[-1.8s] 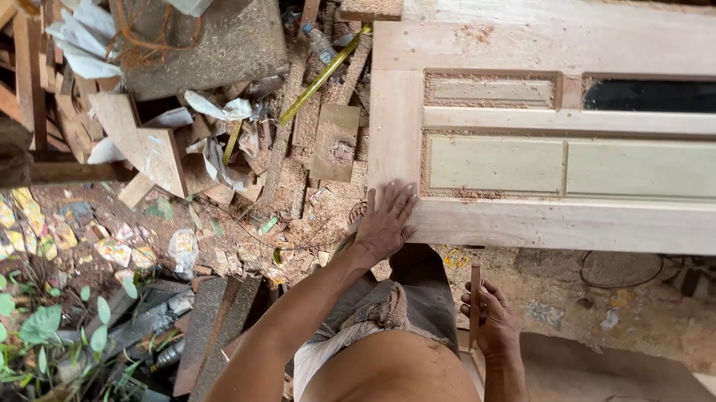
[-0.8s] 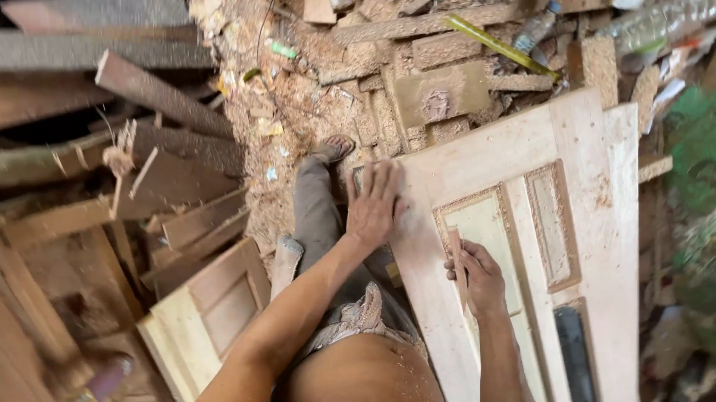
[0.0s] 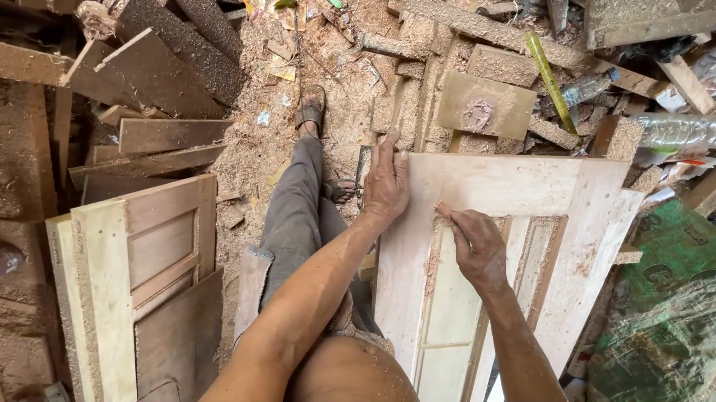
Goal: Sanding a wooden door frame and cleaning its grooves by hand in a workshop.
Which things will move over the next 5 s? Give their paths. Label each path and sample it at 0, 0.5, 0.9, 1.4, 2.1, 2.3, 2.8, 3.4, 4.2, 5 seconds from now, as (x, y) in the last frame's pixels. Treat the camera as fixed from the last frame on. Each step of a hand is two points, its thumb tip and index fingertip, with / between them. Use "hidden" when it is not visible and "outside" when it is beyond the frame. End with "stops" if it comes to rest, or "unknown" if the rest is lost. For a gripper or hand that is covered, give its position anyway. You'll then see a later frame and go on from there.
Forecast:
thin flat wooden stick: (461, 223) (472, 231) (478, 230) (464, 226) (480, 238) (472, 228) (478, 233) (480, 246) (462, 259) (486, 135)
left hand: (401, 150)/(400, 129) (405, 152)/(402, 132) (402, 149)/(402, 131) (403, 152)/(400, 135) (385, 149)/(395, 133) (391, 147)/(402, 135) (397, 154)/(410, 150) (400, 150)/(412, 147) (406, 158)/(413, 154) (451, 119)/(435, 105)
right hand: (450, 224)/(447, 212) (459, 229)/(446, 222) (462, 225)/(453, 216) (457, 227)/(451, 218) (463, 235)/(453, 228) (456, 222)/(447, 218) (461, 227)/(452, 223) (459, 233)/(453, 230) (456, 252)/(460, 240) (468, 137)/(472, 131)

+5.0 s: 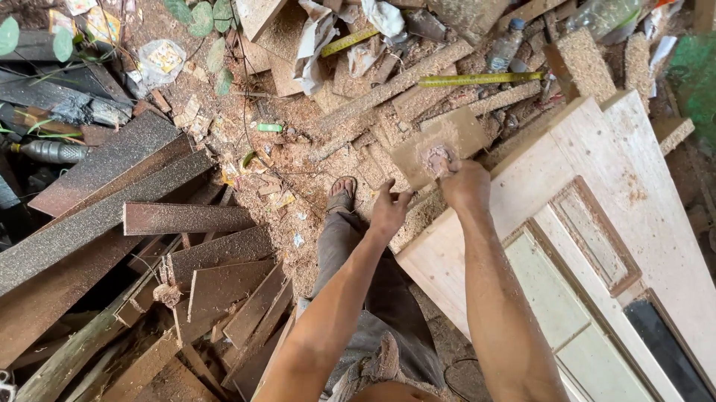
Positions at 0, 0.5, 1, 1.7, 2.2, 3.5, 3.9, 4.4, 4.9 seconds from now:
thin flat wooden stick: (452, 171) (442, 168) (443, 192) (493, 321) outside outside outside outside outside
left hand: (416, 191)/(397, 180) (415, 178)/(409, 181) (414, 177)/(408, 179) (395, 193)/(372, 178) (528, 361)/(536, 334) outside outside outside outside
right hand: (440, 185)/(440, 175) (434, 180)/(437, 173) (445, 177)/(448, 175) (499, 305)/(484, 294) outside outside outside outside outside

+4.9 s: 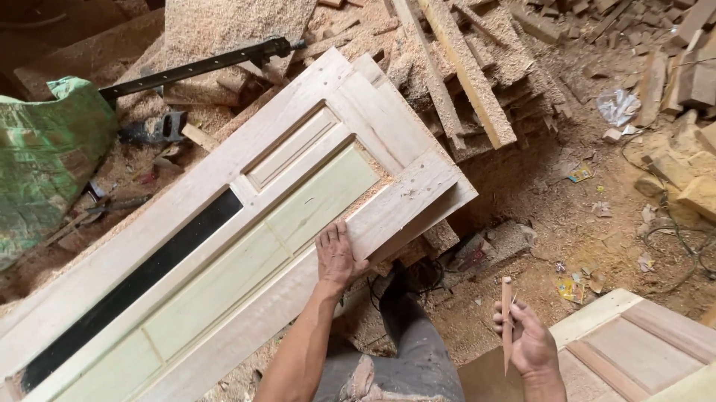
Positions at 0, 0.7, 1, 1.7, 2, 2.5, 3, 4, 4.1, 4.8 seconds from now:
thin flat wooden stick: (507, 324) (497, 278) (474, 229) (404, 140) (388, 119) (383, 119) (391, 119) (391, 118) (388, 119) (425, 135)
left hand: (370, 263)/(342, 219) (390, 291)/(361, 254) (300, 201)/(276, 198) (297, 170)/(270, 173) stops
right hand: (516, 307)/(505, 296) (499, 259)/(494, 257) (472, 208)/(463, 207) (397, 126)/(397, 125) (389, 119)/(386, 111) (385, 125)/(380, 123) (396, 126)/(390, 123) (394, 123)/(391, 124) (391, 122)/(387, 123) (415, 123)/(415, 118)

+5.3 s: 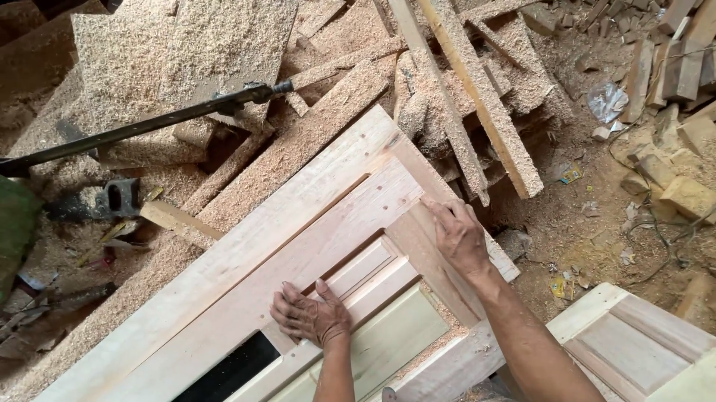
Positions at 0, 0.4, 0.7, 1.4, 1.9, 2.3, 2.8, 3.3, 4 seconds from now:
thin flat wooden stick: (439, 213) (435, 214) (436, 213) (435, 210) (428, 215) (433, 210) (427, 208) (425, 227) (420, 230)
right hand: (438, 216)/(430, 205) (440, 219)/(432, 213) (439, 218)/(431, 212) (437, 215)/(430, 210) (430, 227)/(422, 221) (433, 220)/(427, 213) (431, 218)/(424, 212) (429, 241)/(425, 232) (424, 243)/(420, 237)

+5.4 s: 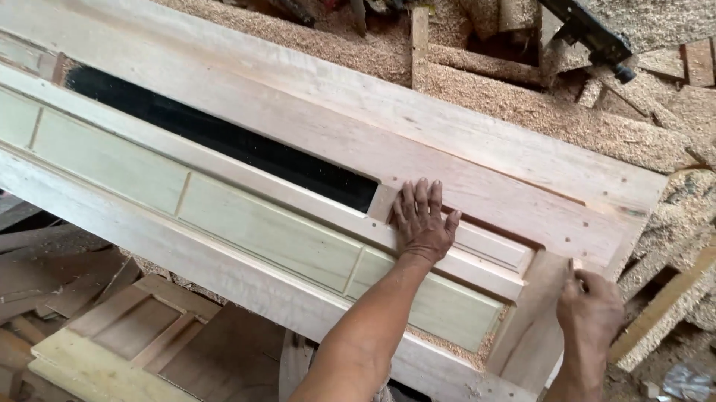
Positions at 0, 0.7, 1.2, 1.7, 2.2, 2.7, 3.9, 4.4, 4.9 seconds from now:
thin flat wooden stick: (577, 277) outside outside (512, 396) (434, 336) (387, 223) (387, 204) (387, 195) (383, 192)
left hand: (458, 212)/(438, 182) (386, 324)/(385, 293) (353, 252)/(335, 220) (360, 247)/(333, 220) (252, 164)/(226, 165) (256, 158)/(222, 160) (260, 156)/(222, 158) stops
right hand: (568, 276)/(572, 274) outside/(483, 391) (488, 401)/(486, 389) (516, 387)/(515, 375) (443, 317)/(437, 303) (388, 214)/(392, 207) (382, 214)/(385, 205) (382, 205)/(384, 197) (379, 199)/(378, 191)

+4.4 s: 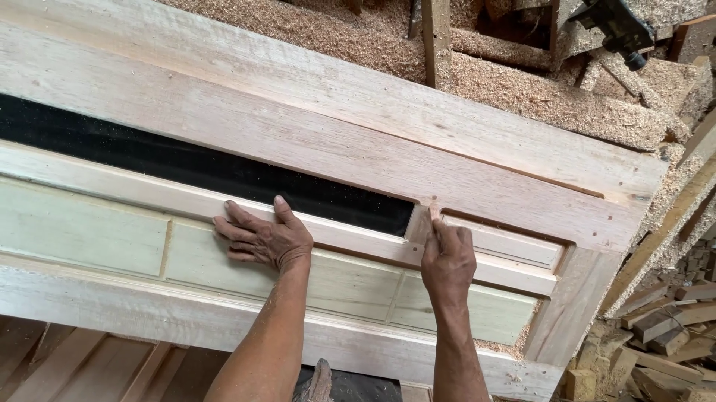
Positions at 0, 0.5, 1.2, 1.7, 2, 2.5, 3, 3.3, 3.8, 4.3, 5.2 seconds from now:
thin flat wooden stick: (437, 223) (433, 220) (432, 222) (433, 223) (439, 221) (433, 248) (432, 219) (431, 231) (434, 226) (438, 223) (436, 218)

